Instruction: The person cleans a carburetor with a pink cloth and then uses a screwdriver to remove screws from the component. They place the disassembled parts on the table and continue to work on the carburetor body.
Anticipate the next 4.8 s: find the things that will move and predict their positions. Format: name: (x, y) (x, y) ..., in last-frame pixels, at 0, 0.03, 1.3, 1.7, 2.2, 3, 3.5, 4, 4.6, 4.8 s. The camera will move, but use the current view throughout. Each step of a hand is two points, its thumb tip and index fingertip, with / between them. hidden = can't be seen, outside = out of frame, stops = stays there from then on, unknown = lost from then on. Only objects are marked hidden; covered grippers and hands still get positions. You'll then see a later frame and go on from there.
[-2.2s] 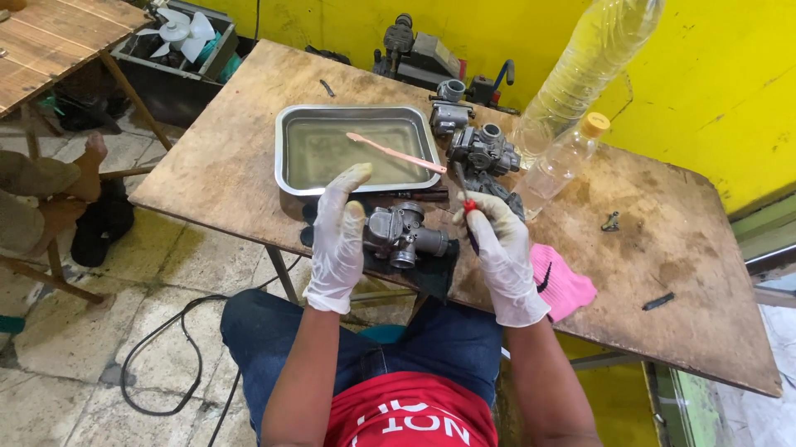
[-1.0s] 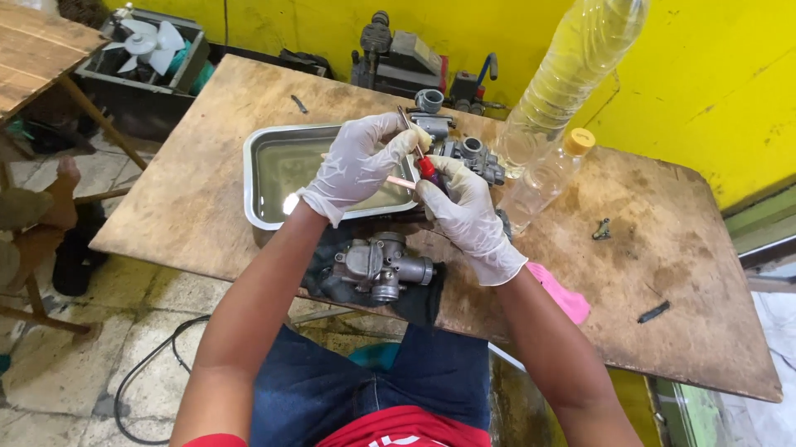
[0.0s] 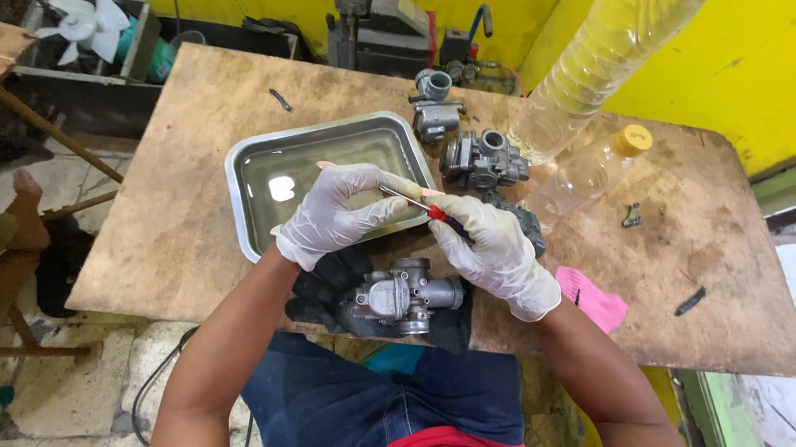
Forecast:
purple screwdriver handle: (456, 226) (457, 227) (455, 243) (452, 226) (388, 192) (383, 212) (388, 221) (390, 229) (351, 192) (359, 191)
metal screwdriver shaft with red collar: (417, 204) (418, 204) (414, 221) (520, 176) (464, 172) (419, 218) hidden hidden (441, 211) (482, 217)
left hand: (417, 204)/(423, 194) (419, 204)/(424, 195) (431, 229)/(436, 216) (440, 258)/(445, 171) (379, 186)/(393, 201) (381, 191)/(390, 202) (377, 189)/(371, 213) (393, 193)/(383, 216) (334, 161)/(350, 181) (340, 163)/(356, 172)
right hand: (431, 223)/(429, 201) (433, 222)/(429, 201) (418, 228)/(407, 204) (495, 193)/(468, 170) (446, 228)/(436, 208) (417, 232)/(408, 197) (419, 250)/(392, 205) (405, 245)/(382, 207) (446, 231)/(435, 205) (475, 216)/(469, 194)

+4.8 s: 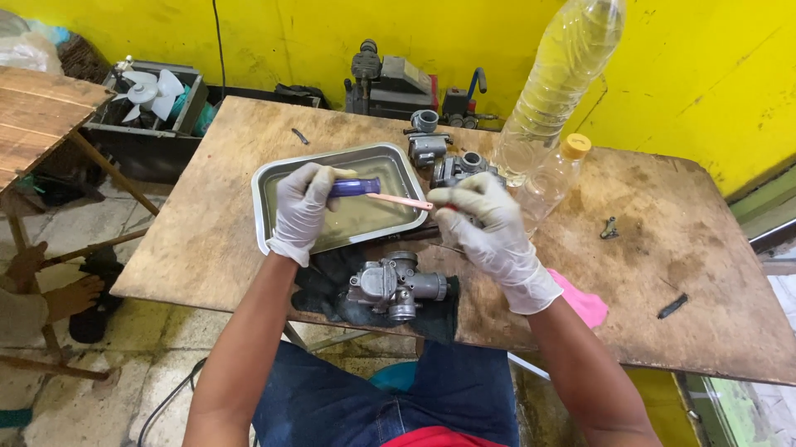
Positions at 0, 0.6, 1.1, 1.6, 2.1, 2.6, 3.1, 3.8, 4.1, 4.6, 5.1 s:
purple screwdriver handle: (352, 187) (361, 195) (364, 197) (358, 197) (420, 157) (438, 166) (440, 181) (435, 198) (426, 204) (409, 216) (399, 222)
metal screwdriver shaft with red collar: (450, 206) (449, 182) (424, 190) (421, 195) (431, 231) (409, 229) (404, 237) (401, 248) (400, 251) hidden hidden
left hand: (337, 164)/(350, 173) (345, 170)/(360, 177) (342, 176)/(361, 186) (344, 170)/(360, 184) (313, 195)/(367, 177) (364, 213)/(397, 206) (376, 224)/(402, 213) (382, 251)/(402, 234) (387, 279)/(400, 248) (393, 303)/(412, 261) (392, 307)/(413, 258)
right hand: (444, 205)/(439, 187) (436, 176)/(432, 167) (413, 188)/(406, 181) (400, 223)/(402, 232) (413, 191)/(411, 162) (404, 217)/(419, 147) (406, 217)/(432, 140) (396, 230)/(439, 166) (398, 227)/(442, 161) (390, 224)/(410, 177) (383, 240)/(391, 196)

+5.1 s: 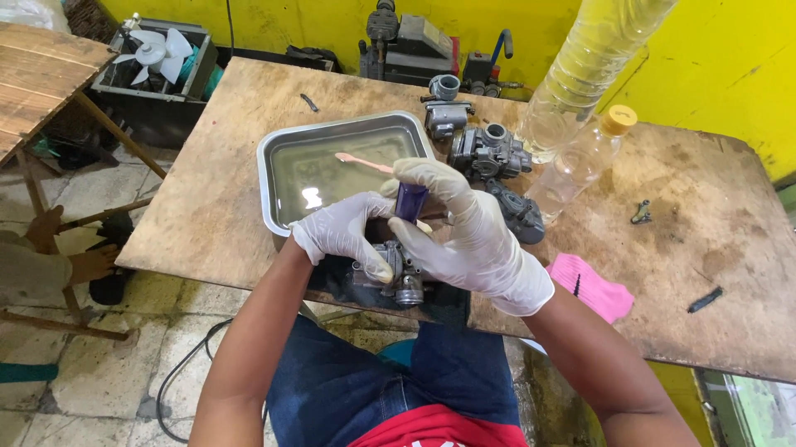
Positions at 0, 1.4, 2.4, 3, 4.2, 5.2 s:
right hand: (392, 220)/(402, 170) (397, 194)/(391, 161) (397, 206)/(405, 162) (397, 208)/(398, 169) (401, 200)/(400, 169) (405, 197)/(397, 166)

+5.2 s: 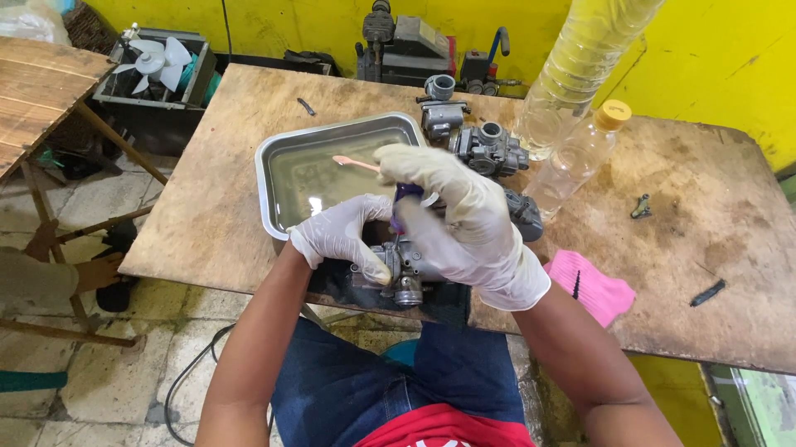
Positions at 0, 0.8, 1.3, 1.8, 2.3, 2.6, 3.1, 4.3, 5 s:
right hand: (398, 197)/(390, 167) (396, 192)/(387, 158) (387, 211)/(392, 167) (386, 212)/(383, 167) (397, 199)/(396, 161) (399, 185)/(387, 156) (391, 206)/(392, 157) (382, 205)/(388, 148) (395, 230)/(405, 171)

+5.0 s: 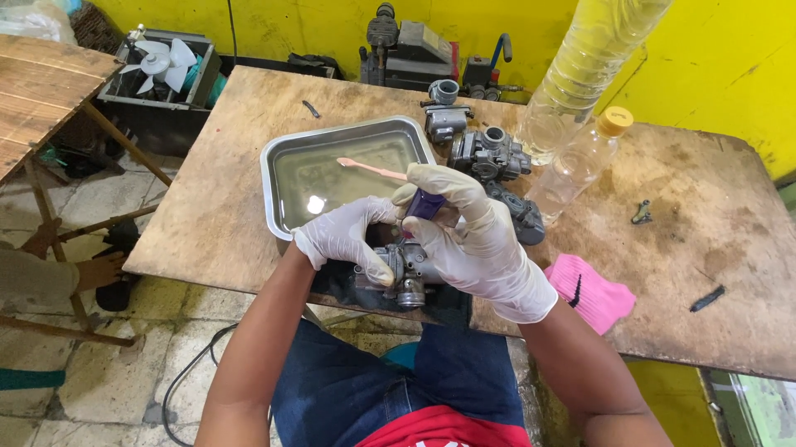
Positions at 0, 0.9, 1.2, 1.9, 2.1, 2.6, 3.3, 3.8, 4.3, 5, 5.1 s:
purple screwdriver handle: (423, 206) (420, 208) (416, 207) (419, 201) (426, 208) (423, 204) (418, 213) (413, 220) (415, 216) (409, 217) (416, 213)
silver carburetor with round barrel: (404, 271) (404, 271) (404, 271) (404, 270) (405, 270) (404, 272) (405, 272) (402, 274) (401, 275) (388, 278) (384, 278)
left hand: (403, 287)/(424, 233) (400, 287)/(419, 238) (406, 288)/(426, 235) (397, 289)/(416, 240) (393, 283)/(407, 237) (401, 291)/(418, 243) (401, 291)/(417, 244) (401, 288)/(425, 238) (408, 288)/(435, 230) (410, 261)/(429, 214) (401, 264)/(418, 221)
right hand: (400, 232)/(411, 173) (403, 222)/(415, 164) (392, 232)/(398, 180) (421, 204)/(424, 157) (416, 206)/(419, 166) (413, 206)/(406, 155) (402, 224)/(402, 167) (401, 228)/(393, 180) (399, 229)/(399, 177) (391, 222)/(388, 188) (397, 219)/(394, 188)

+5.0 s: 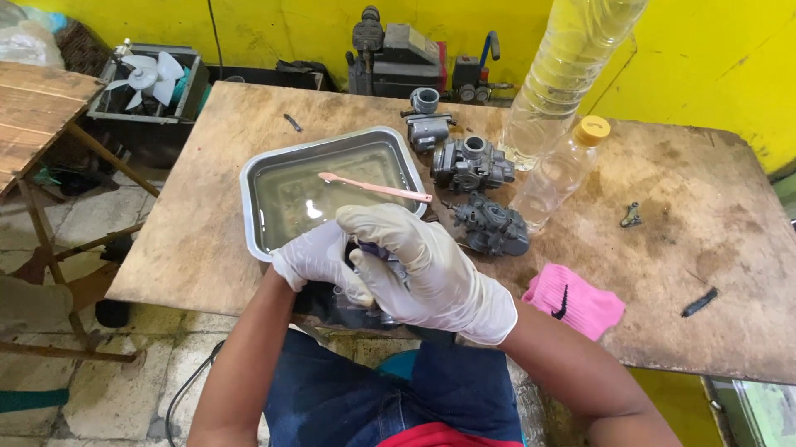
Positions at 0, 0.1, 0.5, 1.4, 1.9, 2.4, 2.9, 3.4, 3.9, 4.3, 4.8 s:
purple screwdriver handle: (372, 250) (378, 246) hidden hidden hidden (378, 279) hidden hidden hidden hidden hidden
silver carburetor with round barrel: (367, 300) (364, 299) (366, 295) (371, 284) (369, 285) (387, 257) (396, 263) (386, 264) stops
left hand: (388, 282)/(407, 232) (380, 284)/(398, 239) (378, 262)/(373, 260) (383, 277)/(416, 252) (382, 269)/(416, 251) (376, 272)/(423, 252) (374, 275)/(422, 253) (367, 277)/(420, 250) stops
right hand: (355, 255)/(348, 222) (360, 252)/(354, 222) (360, 270)/(345, 247) (365, 270)/(337, 247) (363, 268)/(360, 254) (359, 282)/(378, 280) (380, 304)/(354, 292) (388, 311)/(361, 303) (388, 309)/(366, 301) (387, 312)/(366, 303) (386, 318)/(364, 304)

